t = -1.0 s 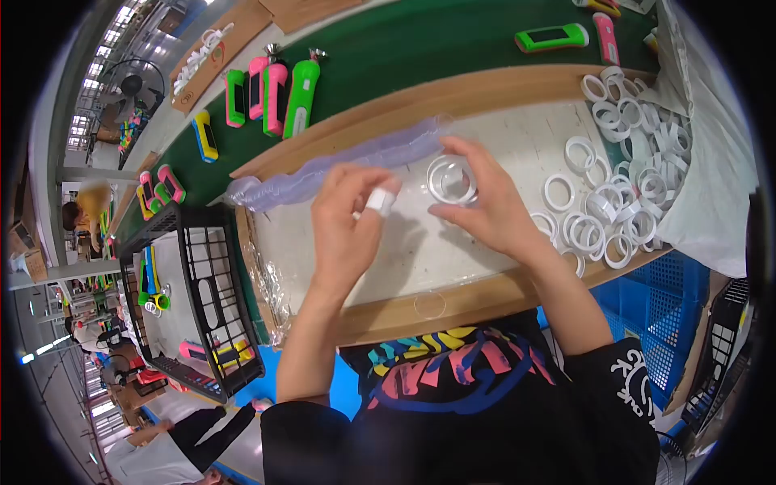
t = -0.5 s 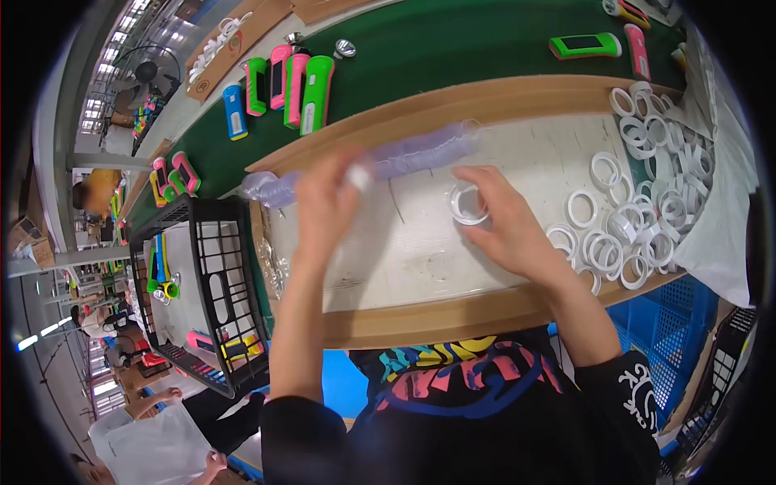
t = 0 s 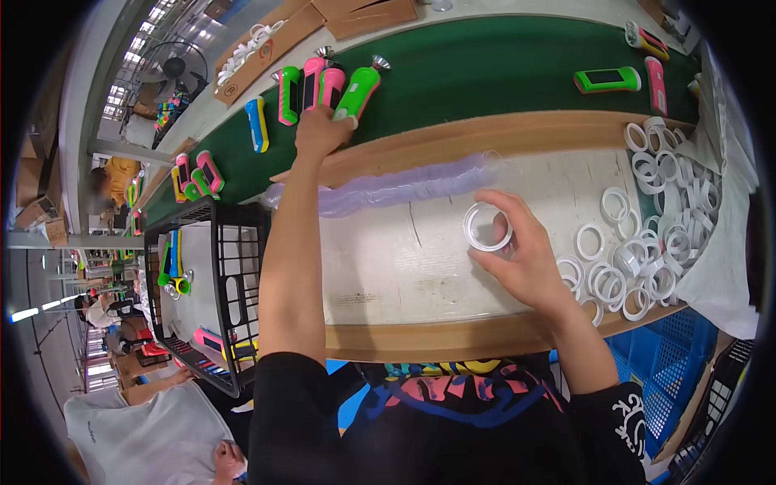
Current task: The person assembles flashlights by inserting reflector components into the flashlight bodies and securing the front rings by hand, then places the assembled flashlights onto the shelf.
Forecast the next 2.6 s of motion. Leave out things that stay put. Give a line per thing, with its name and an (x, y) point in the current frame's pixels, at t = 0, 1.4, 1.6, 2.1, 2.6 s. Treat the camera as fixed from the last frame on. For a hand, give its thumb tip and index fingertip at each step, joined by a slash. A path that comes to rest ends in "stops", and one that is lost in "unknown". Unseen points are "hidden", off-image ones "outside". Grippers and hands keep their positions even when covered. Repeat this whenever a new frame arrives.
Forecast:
green and pink flashlight: (356, 95) (423, 412) (438, 388) (439, 289) hidden
white front ring with lens: (487, 226) (495, 448) (507, 391) (482, 282) hidden
small white piece: (348, 122) (398, 406) (412, 404) hidden hidden
left hand: (348, 124)/(330, 114) (405, 415)/(413, 365) (408, 388)/(408, 352) (399, 319)/(409, 281) unknown
right hand: (480, 255)/(481, 196) (492, 392)/(489, 334) (486, 332)/(475, 308) (468, 254)/(461, 234) unknown

